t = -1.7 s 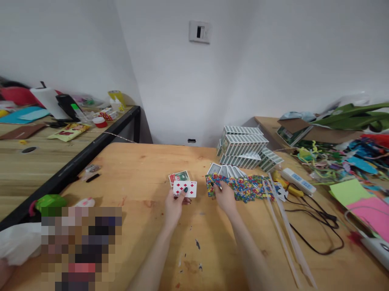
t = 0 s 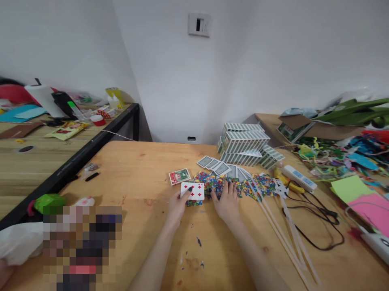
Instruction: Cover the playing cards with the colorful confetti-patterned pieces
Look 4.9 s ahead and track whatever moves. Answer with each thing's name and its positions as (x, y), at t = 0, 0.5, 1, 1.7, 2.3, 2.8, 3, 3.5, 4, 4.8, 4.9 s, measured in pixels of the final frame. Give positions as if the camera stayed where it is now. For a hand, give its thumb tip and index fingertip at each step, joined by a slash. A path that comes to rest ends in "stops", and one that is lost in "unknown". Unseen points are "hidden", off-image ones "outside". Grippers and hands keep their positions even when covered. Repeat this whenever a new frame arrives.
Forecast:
spread of confetti-patterned cards: (230, 186) (227, 189) (221, 189) (226, 189) stops
translucent glue stick: (275, 226) (275, 226) (275, 226) (282, 236) (310, 230) (298, 224) stops
right hand: (215, 191)/(227, 181) (254, 180)/(266, 175) (235, 193)/(251, 181) (278, 213)/(277, 210) (262, 184)/(266, 187) unknown

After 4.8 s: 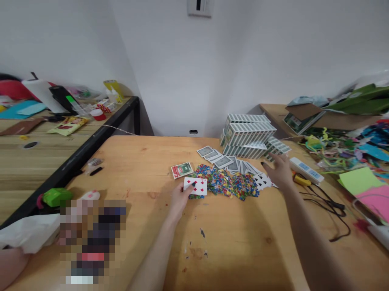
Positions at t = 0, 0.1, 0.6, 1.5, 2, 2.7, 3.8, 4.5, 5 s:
red diamonds playing card: (195, 186) (195, 185) (193, 183) (200, 183) (194, 181) (202, 187) (205, 193) stops
confetti-backed playing card: (196, 196) (197, 197) (213, 185) (211, 189) (215, 185) (214, 187) stops
left hand: (194, 186)/(193, 184) (193, 185)/(192, 181) (191, 182)/(189, 177) (197, 186)/(194, 181) (192, 184)/(188, 181) (201, 189)/(199, 184) (201, 191)/(198, 190) stops
right hand: (264, 165)/(266, 157) (236, 174)/(234, 167) (213, 188)/(215, 182) (213, 189)/(214, 185) (218, 189)/(217, 186) (211, 192)/(215, 179) (214, 189)/(212, 196) (210, 192)/(208, 191) (210, 192)/(207, 191)

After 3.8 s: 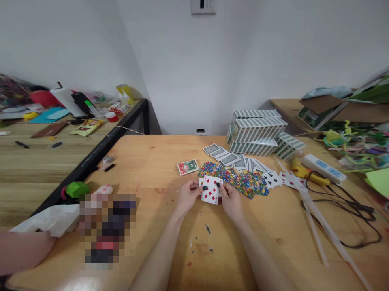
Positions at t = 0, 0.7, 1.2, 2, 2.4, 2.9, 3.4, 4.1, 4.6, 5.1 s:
left hand: (206, 187)/(203, 186) (205, 186)/(204, 185) (205, 187)/(205, 185) (205, 188)/(205, 185) (205, 187)/(206, 185) (205, 187)/(206, 184) (202, 188)/(205, 187) (208, 188)/(209, 187) (205, 188)/(206, 190) (204, 188)/(203, 201)
right hand: (219, 185)/(218, 193) (215, 189)/(213, 188) (215, 189)/(212, 188) (215, 190)/(213, 188) (214, 190)/(213, 188) (214, 190)/(213, 188) (217, 189)/(214, 187) (215, 191)/(215, 191) (214, 193)/(215, 192) (213, 196)/(213, 193)

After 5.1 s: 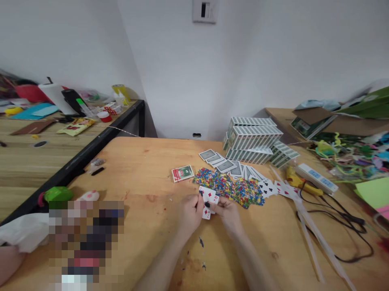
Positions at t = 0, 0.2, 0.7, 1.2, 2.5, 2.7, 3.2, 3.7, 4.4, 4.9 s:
red diamonds playing card: (207, 202) (207, 201) (204, 205) (206, 207) (199, 209) (198, 208) (199, 212) (197, 209) (202, 198) (204, 197)
confetti-backed playing card: (216, 200) (217, 199) (213, 201) (213, 216) (207, 213) (206, 213) (206, 217) (193, 218) (193, 197) (194, 195)
left hand: (199, 197)/(198, 211) (200, 197)/(201, 202) (196, 199)/(197, 212) (202, 195)/(199, 209) (201, 196)/(199, 201) (200, 196)/(197, 202) (199, 198)/(196, 204) (200, 196)/(199, 195) (199, 198)/(196, 201) (198, 198)/(200, 196)
right hand: (208, 206)/(208, 203) (208, 204)/(208, 201) (204, 209)/(205, 205) (208, 203)/(208, 195) (206, 202)/(206, 204) (206, 202)/(206, 204) (205, 205)/(201, 204) (205, 203)/(203, 201) (209, 198)/(208, 197) (211, 197)/(210, 197)

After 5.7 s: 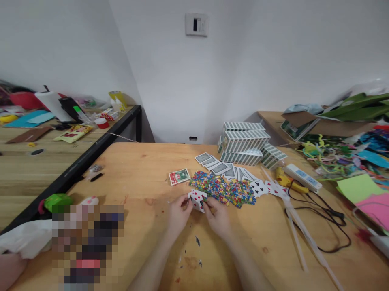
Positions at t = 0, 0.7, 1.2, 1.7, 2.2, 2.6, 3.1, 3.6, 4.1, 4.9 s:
red diamonds playing card: (198, 200) (198, 199) (198, 199) (200, 197) (199, 198) (204, 198) (199, 204) (198, 205) (199, 207) (207, 207)
confetti-backed playing card: (190, 196) hidden hidden hidden hidden hidden hidden hidden (200, 225) (200, 220)
left hand: (192, 203)/(195, 198) (192, 203)/(194, 198) (191, 202)/(194, 194) (194, 201)/(194, 193) (193, 202)/(194, 198) (194, 200)/(196, 195) (194, 204)/(198, 201) (195, 200)/(193, 204) (197, 202)/(196, 216) (201, 205)/(203, 210)
right hand: (204, 204)/(202, 210) (204, 206)/(200, 207) (204, 208)/(198, 202) (206, 204)/(202, 209) (204, 206)/(201, 210) (205, 201)/(208, 210) (202, 206)/(203, 214) (201, 205)/(201, 210) (204, 200)/(202, 210) (210, 201)/(215, 184)

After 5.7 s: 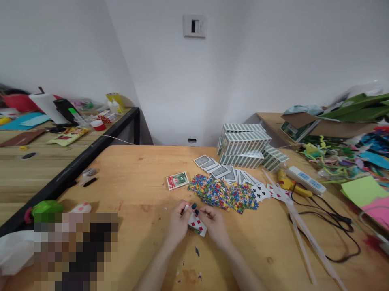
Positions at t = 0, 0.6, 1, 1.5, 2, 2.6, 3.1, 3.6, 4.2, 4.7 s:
red diamonds playing card: (196, 221) (198, 226) (197, 225) (202, 213) (206, 219) (206, 219) (204, 214) (205, 217) (203, 218) (199, 195)
confetti-backed playing card: (194, 230) (194, 234) (192, 234) hidden hidden hidden hidden hidden hidden (191, 199)
left hand: (193, 207)/(192, 212) (195, 209)/(193, 216) (194, 208)/(190, 215) (197, 211)/(198, 210) (201, 217)/(207, 220) (199, 219)/(208, 214) (198, 213)/(198, 215) (200, 219)/(205, 217) (196, 215)/(198, 218) (191, 204)/(192, 202)
right hand: (197, 211)/(197, 218) (204, 219)/(202, 225) (206, 217)/(200, 216) (205, 208)/(205, 208) (209, 206)/(209, 208) (211, 205)/(210, 207) (207, 210)/(204, 211) (212, 209)/(212, 210) (209, 209)/(210, 209) (204, 208)/(207, 211)

